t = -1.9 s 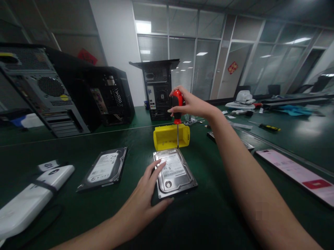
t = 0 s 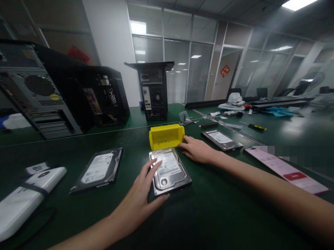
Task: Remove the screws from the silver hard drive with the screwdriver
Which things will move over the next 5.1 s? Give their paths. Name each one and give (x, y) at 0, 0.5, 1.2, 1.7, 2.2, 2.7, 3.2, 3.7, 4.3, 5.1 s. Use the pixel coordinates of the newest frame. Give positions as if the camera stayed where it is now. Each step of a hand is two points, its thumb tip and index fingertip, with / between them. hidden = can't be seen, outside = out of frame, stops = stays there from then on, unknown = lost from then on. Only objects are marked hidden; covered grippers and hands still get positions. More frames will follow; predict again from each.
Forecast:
right hand: (184, 153)/(178, 149) (178, 152)/(176, 153) (165, 144)/(166, 139) unknown

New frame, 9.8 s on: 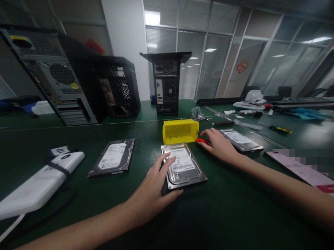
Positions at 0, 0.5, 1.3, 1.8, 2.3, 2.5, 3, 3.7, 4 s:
red and black screwdriver: (202, 141) (209, 103) (191, 108) stops
right hand: (200, 143)/(200, 138) (204, 97)/(207, 81) (188, 102)/(194, 82) (187, 103)/(193, 82) stops

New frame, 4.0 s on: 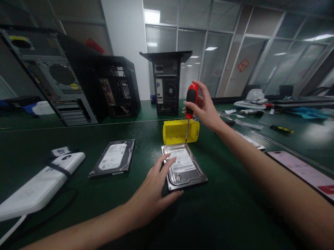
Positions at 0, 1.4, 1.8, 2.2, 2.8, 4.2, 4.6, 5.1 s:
right hand: (186, 105)/(192, 83) (179, 103)/(179, 85) (183, 93)/(177, 89) (182, 95)/(180, 91) (180, 94)/(183, 90) (182, 86)/(179, 90) (182, 88)/(181, 92) (185, 81)/(184, 93)

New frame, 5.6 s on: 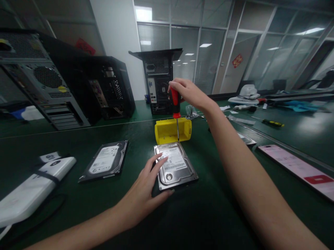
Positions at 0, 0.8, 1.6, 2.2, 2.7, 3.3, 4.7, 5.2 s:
left hand: (169, 189)/(168, 158) (170, 189)/(168, 158) (169, 189)/(168, 158) (168, 189)/(168, 158) (169, 189)/(168, 158) (168, 188)/(167, 157) (169, 189)/(161, 154) (169, 189)/(163, 155)
right hand: (169, 82)/(170, 93) (170, 85)/(166, 86) (170, 85)/(166, 86) (164, 89)/(169, 91) (173, 79)/(171, 92) (170, 83)/(168, 91) (174, 81)/(170, 90) (171, 84)/(171, 87)

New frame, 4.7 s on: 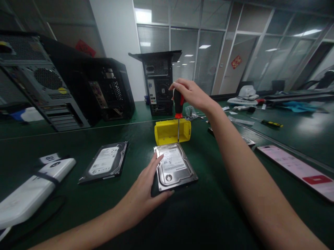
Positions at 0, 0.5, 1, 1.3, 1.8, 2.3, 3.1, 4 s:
right hand: (174, 83)/(170, 92) (171, 85)/(171, 88) (168, 88)/(170, 92) (165, 92)/(167, 92) (171, 87)/(170, 92) (167, 88)/(164, 90) (169, 87)/(164, 86) (170, 83)/(166, 91)

